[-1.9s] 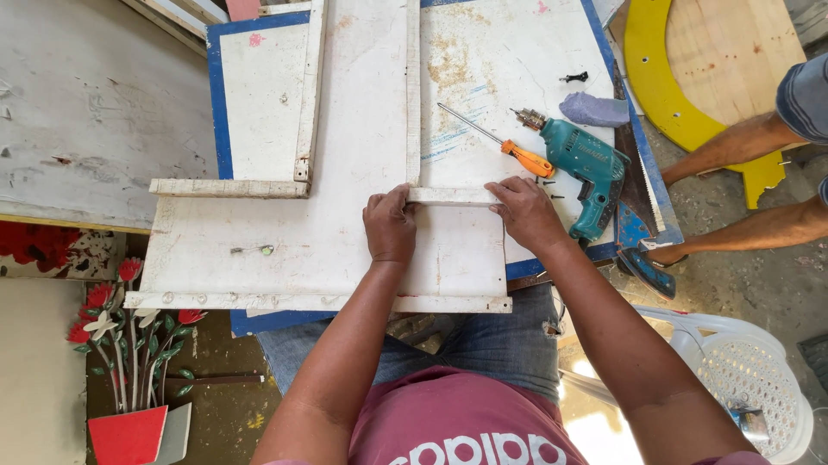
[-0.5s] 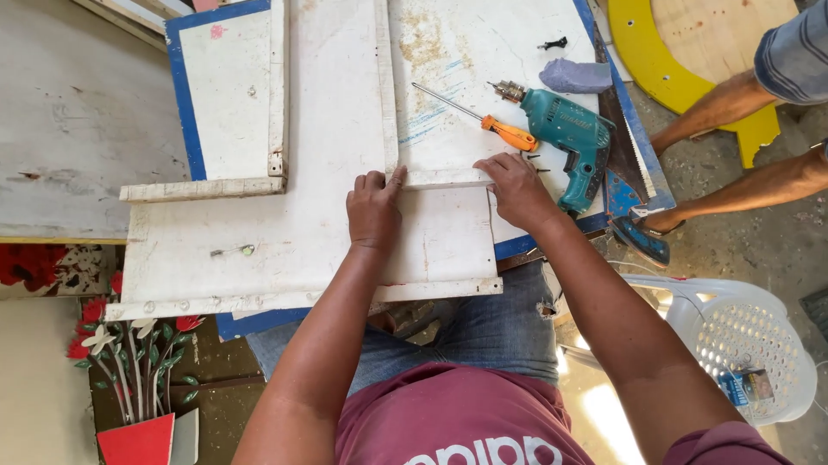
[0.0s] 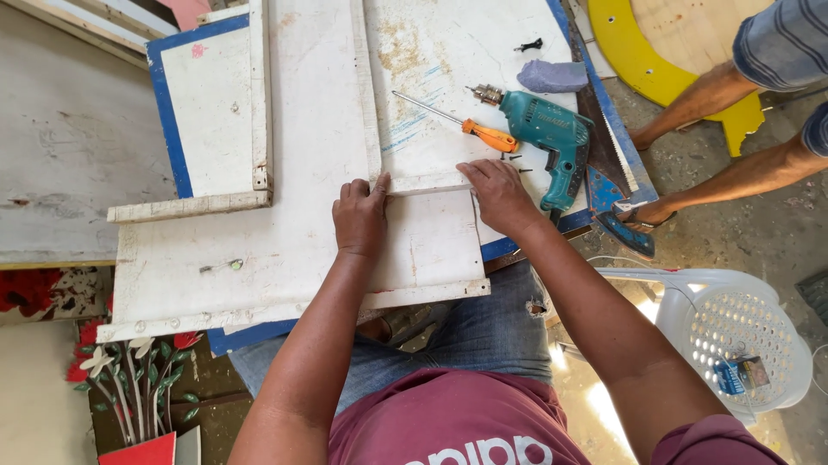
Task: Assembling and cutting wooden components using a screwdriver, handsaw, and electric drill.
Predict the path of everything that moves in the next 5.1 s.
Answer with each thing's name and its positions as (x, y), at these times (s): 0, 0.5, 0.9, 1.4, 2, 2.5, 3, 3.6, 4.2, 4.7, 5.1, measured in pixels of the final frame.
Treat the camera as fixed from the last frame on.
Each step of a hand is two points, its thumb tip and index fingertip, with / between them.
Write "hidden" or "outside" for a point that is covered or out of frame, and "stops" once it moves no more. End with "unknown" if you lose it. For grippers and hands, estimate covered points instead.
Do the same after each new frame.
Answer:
orange-handled screwdriver: (466, 125) (466, 125) (466, 125) (466, 125) (529, 56) (528, 88) stops
handsaw with blue handle: (600, 132) (600, 132) (600, 132) (600, 132) (600, 132) (600, 132) (602, 127) (657, 156) (504, 249) (495, 241) (493, 240)
right hand: (475, 190)/(461, 167) (476, 189)/(460, 167) (478, 181)/(461, 159) (478, 175)/(459, 154) (559, 74)/(551, 55) (559, 84)/(553, 76) (606, 225)/(623, 180) (649, 242)/(672, 224) (508, 348)/(525, 308) (499, 342)/(516, 302) (494, 341)/(511, 301)

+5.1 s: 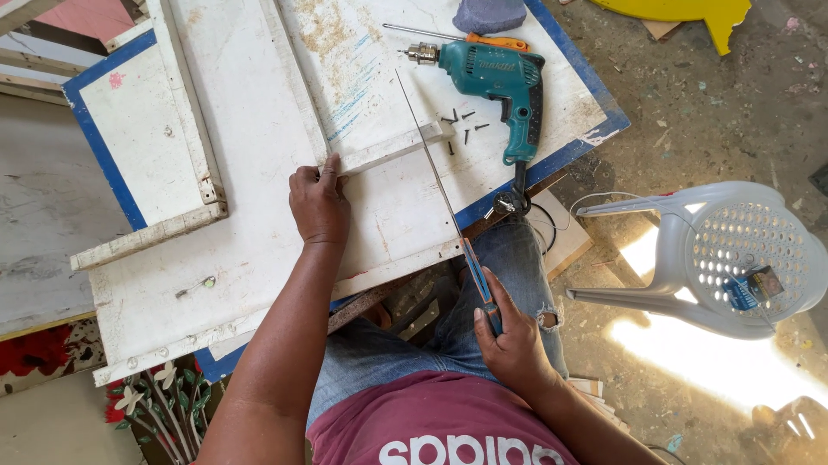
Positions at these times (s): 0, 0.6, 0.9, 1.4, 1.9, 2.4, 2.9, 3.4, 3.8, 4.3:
short white wooden strip: (389, 149) (389, 148) (389, 148) (387, 145) (384, 151) (386, 152) (386, 151) (308, 156) (304, 141) (302, 146)
handsaw with blue handle: (452, 213) (454, 213) (453, 212) (452, 213) (447, 203) (445, 200) (433, 180) (364, 167) (323, 154) (298, 156)
left hand: (334, 180)/(334, 154) (332, 179)/(334, 154) (334, 178)/(334, 154) (336, 179)/(333, 155) (412, 138)/(415, 136) (413, 141)/(414, 134) (416, 136)/(413, 132) (327, 152)/(312, 140) (321, 138)/(307, 138) (310, 131)/(304, 139)
right hand: (476, 315)/(486, 270) (479, 313)/(488, 268) (481, 312)/(490, 268) (480, 310)/(488, 265) (479, 310)/(487, 265) (480, 309)/(490, 263) (472, 283)/(473, 237) (461, 301)/(474, 247) (435, 271)/(446, 226) (413, 252)/(410, 213)

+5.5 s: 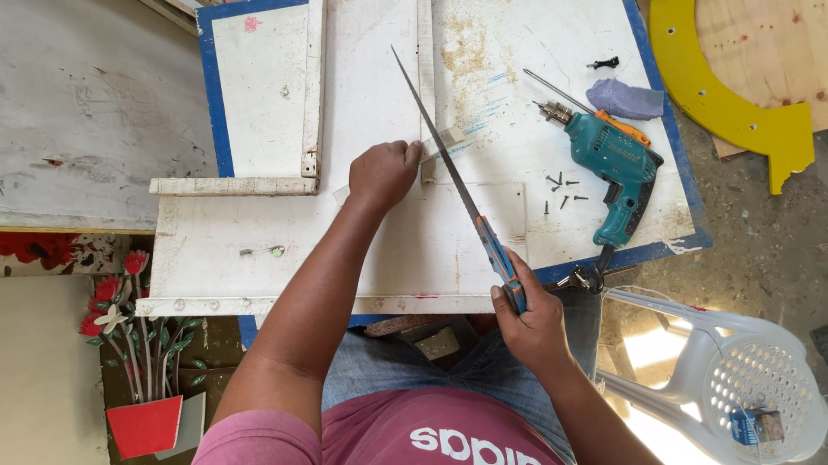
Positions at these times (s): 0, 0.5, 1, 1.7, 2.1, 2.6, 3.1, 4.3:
short white wooden strip: (399, 165) (393, 182) stops
handsaw with blue handle: (463, 191) (455, 206) (454, 218) (429, 163) (469, 242) (487, 271) (474, 243) (475, 246)
left hand: (411, 142)/(408, 163) (410, 150)/(405, 174) (415, 152)/(406, 173) (419, 155)/(408, 179) stops
right hand: (498, 290)/(505, 251) (492, 302)/(497, 263) (487, 310)/(492, 269) (459, 246)/(468, 210) (502, 331)/(504, 293) (524, 373)/(529, 325) (507, 335)/(514, 300) (511, 341)/(521, 306)

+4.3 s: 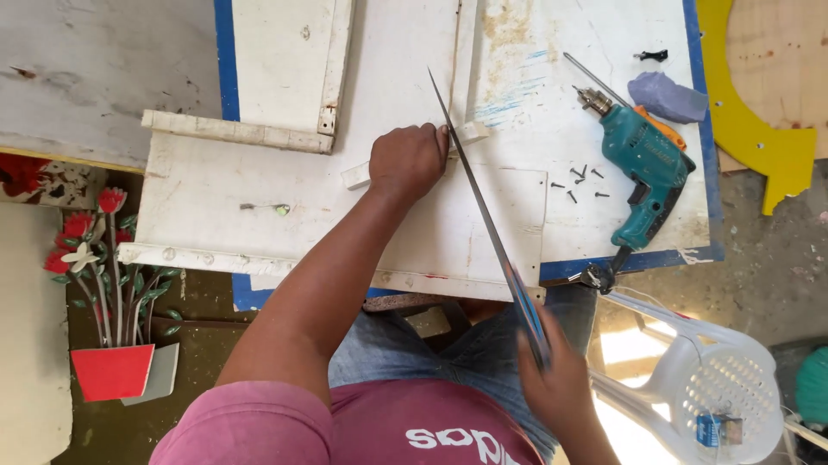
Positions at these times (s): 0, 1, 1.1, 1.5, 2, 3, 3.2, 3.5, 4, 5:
handsaw with blue handle: (494, 235) (448, 117) (476, 187) (467, 158) (501, 241) (448, 117) (461, 142) (523, 297) (497, 239) (454, 134)
right hand: (521, 337)/(533, 302) (482, 216)/(484, 179) (503, 292)/(510, 254) (499, 255)/(505, 221) (528, 335)/(537, 301) (473, 211)/(479, 164) (486, 234)/(497, 203) (553, 394)/(561, 371) (527, 341)/(534, 309) (487, 232)/(494, 198)

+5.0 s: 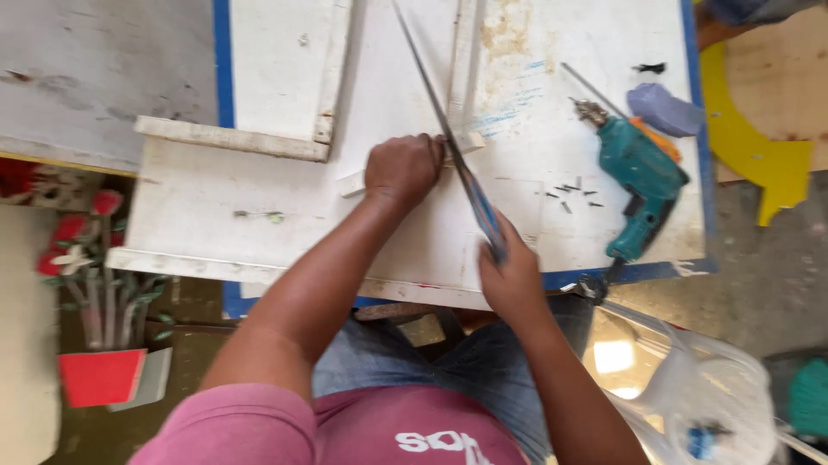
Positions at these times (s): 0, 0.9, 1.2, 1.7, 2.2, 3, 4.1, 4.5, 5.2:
handsaw with blue handle: (452, 145) (496, 256) (472, 197) (509, 283) (505, 274) (508, 277) (494, 258) (445, 139) (447, 137)
right hand: (483, 243)/(491, 208) (527, 362)/(531, 319) (502, 295)/(512, 261) (538, 381)/(545, 353) (530, 379)/(538, 341) (538, 381)/(546, 348) (523, 364)/(529, 318) (469, 226)/(479, 192) (472, 232)/(477, 195)

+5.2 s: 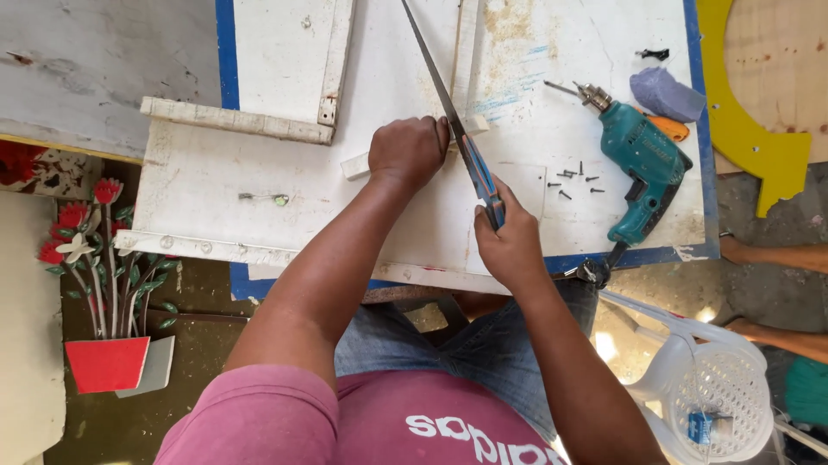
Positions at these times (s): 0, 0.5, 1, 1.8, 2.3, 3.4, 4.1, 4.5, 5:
short white wooden strip: (415, 146) (414, 148) (415, 148) (413, 150) (415, 148) (412, 145) (418, 140) (427, 132) (423, 128)
handsaw with blue handle: (454, 120) (474, 174) (516, 272) (473, 178) (520, 276) (472, 173) (452, 110) (465, 102) (525, 244)
left hand: (443, 120)/(427, 142) (443, 122)/(428, 143) (440, 123)/(427, 146) (442, 124)/(426, 145) (442, 121)/(429, 148) (438, 122)/(424, 142) (441, 112)/(427, 131) (450, 103)/(432, 126) (439, 97)/(431, 134)
right hand: (478, 215)/(483, 179) (503, 269)/(511, 234) (550, 371)/(554, 336) (503, 272)/(508, 240) (548, 372)/(556, 348) (504, 279)/(508, 241) (484, 220)/(488, 188) (497, 208)/(502, 172) (559, 342)/(565, 302)

